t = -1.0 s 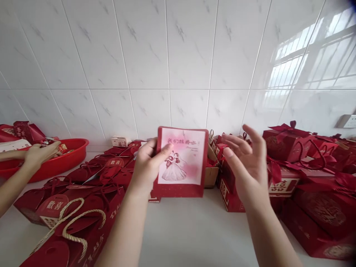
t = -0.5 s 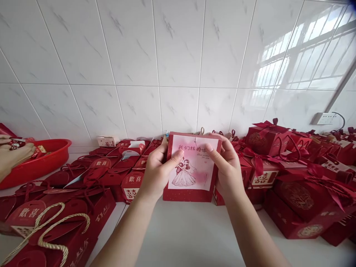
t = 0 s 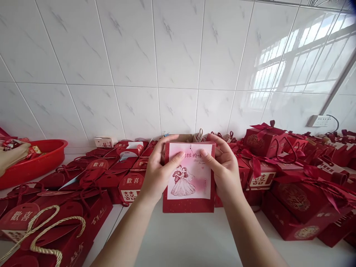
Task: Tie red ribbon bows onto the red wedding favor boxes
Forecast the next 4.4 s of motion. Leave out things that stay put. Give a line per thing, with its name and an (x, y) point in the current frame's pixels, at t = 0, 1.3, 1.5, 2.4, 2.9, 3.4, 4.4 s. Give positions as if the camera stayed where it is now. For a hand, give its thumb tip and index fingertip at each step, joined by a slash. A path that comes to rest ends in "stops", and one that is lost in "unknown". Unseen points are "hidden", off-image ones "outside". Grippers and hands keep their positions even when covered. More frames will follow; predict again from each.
red favor box with pink wedding couple picture: (189, 177) (188, 208) (189, 208) (192, 204) (179, 198) (190, 190) (192, 194)
red ribbon strap: hidden hidden hidden hidden (174, 153) (154, 176) (154, 207)
cardboard box of red ribbons: (186, 139) (182, 157) (181, 158) (185, 150) stops
left hand: (184, 152)/(176, 140) (161, 169)/(172, 168) (161, 175)/(171, 175) (192, 161)/(191, 159) (180, 143)/(180, 141) (173, 149)/(169, 145) (192, 166)/(193, 153)
right hand: (202, 150)/(208, 136) (178, 185)/(181, 185) (182, 190)/(185, 189) (185, 196)/(182, 194) (186, 181)/(180, 180) (196, 176)/(194, 177) (196, 172)/(189, 168)

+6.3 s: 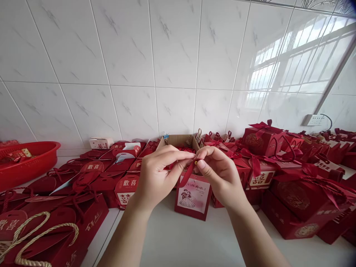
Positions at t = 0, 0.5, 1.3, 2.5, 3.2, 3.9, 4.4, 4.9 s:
red favor box with pink wedding couple picture: (193, 197) (193, 197) (195, 195) (203, 182) (193, 171) (197, 174) (209, 164) (207, 170)
red ribbon strap: (187, 173) (192, 169) (202, 175) (210, 166) (200, 173) (197, 175) (203, 161) (174, 157)
left hand: (188, 158)/(195, 157) (191, 157)/(196, 159) (191, 177)/(200, 157) (203, 155)/(188, 143) (189, 149)/(181, 151) (198, 157)/(193, 158) (204, 166)/(194, 161) (176, 158)/(172, 159)
right hand: (198, 160)/(199, 162) (201, 159)/(202, 159) (206, 166)/(210, 164) (224, 152)/(229, 151) (208, 160)/(213, 160) (204, 158)/(210, 156) (216, 150)/(229, 153) (206, 159)/(221, 159)

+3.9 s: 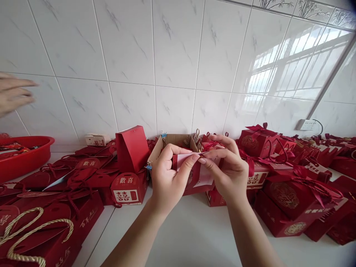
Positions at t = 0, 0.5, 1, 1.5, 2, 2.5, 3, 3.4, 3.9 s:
red favor box with pink wedding couple picture: (195, 172) (207, 163) (204, 168) (198, 181) (196, 182) (202, 181) (205, 180) (203, 170) (193, 166)
red ribbon strap: (195, 174) (201, 161) (173, 155) (171, 170) (175, 172) (178, 176) (180, 186) (189, 182) (186, 180)
left hand: (196, 156)/(191, 157) (202, 166)/(192, 160) (175, 156)/(172, 158) (171, 158)/(168, 151) (179, 165)/(193, 160) (192, 170)/(201, 167) (195, 180)/(201, 180) (198, 179)/(202, 177) (186, 169)/(196, 173)
right hand: (202, 158)/(207, 155) (213, 150)/(226, 153) (204, 159)/(218, 159) (197, 185)/(214, 180) (196, 188)/(213, 182) (199, 186)/(216, 180) (201, 186)/(217, 179) (202, 179)/(220, 177) (198, 173)/(197, 165)

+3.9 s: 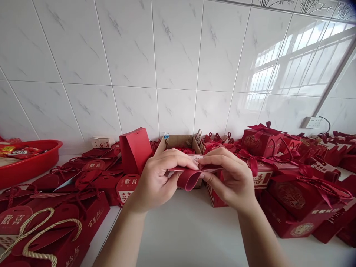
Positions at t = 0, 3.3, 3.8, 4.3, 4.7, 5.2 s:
cardboard box of red ribbons: (179, 148) (179, 148) (179, 148) (179, 148) (178, 158) (179, 154)
right hand: (200, 173)/(198, 165) outside unknown

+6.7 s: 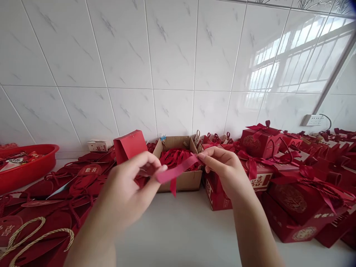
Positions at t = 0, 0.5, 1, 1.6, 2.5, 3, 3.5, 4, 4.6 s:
red favor box with plain back: (131, 146) (131, 146) (131, 146) (131, 146) (131, 146) (131, 146) (131, 146) (137, 152) (190, 175)
red ribbon strap: (178, 169) (177, 173) (179, 174) (213, 232) (181, 254) (173, 213) (161, 218) (164, 224) (193, 195)
left hand: (165, 171)/(159, 177) (185, 171)/(186, 174) (188, 171)/(188, 172) (191, 190)/(203, 185) (188, 185)/(196, 188) (189, 175)/(191, 180) (159, 164)/(159, 156) (133, 150)/(128, 148) (173, 167)/(157, 144)
right hand: (199, 154)/(200, 160) (189, 162)/(188, 170) (189, 179)/(192, 171) (207, 193)/(211, 186) (199, 196)/(201, 191) (195, 179)/(197, 173) (192, 190)/(195, 190) (195, 194)/(197, 196) (208, 171)/(215, 178)

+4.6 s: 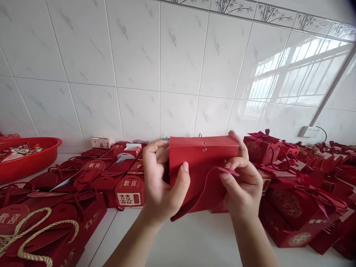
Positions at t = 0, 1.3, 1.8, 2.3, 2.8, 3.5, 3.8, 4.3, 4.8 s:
red favor box with plain back: (201, 171) (206, 177) (215, 170) (214, 171) (196, 177) (204, 175) (204, 174) (209, 176) (212, 175)
red ribbon strap: (203, 189) (199, 186) (206, 170) (184, 163) (171, 172) (179, 184) (185, 195) (194, 211) (198, 214)
left hand: (188, 162)/(175, 141) (193, 166)/(197, 160) (176, 157)/(179, 152) (172, 165)/(172, 168) (168, 161)/(176, 156) (189, 179)/(196, 176) (191, 188)/(199, 184) (202, 192)/(207, 195) (204, 190)/(210, 199)
right hand: (217, 169)/(223, 175) (212, 164)/(220, 157) (222, 160)/(234, 163) (215, 165)/(229, 166) (194, 191)/(205, 188) (197, 189)/(209, 186) (198, 189)/(212, 186) (210, 195)/(219, 192) (212, 196)/(223, 196)

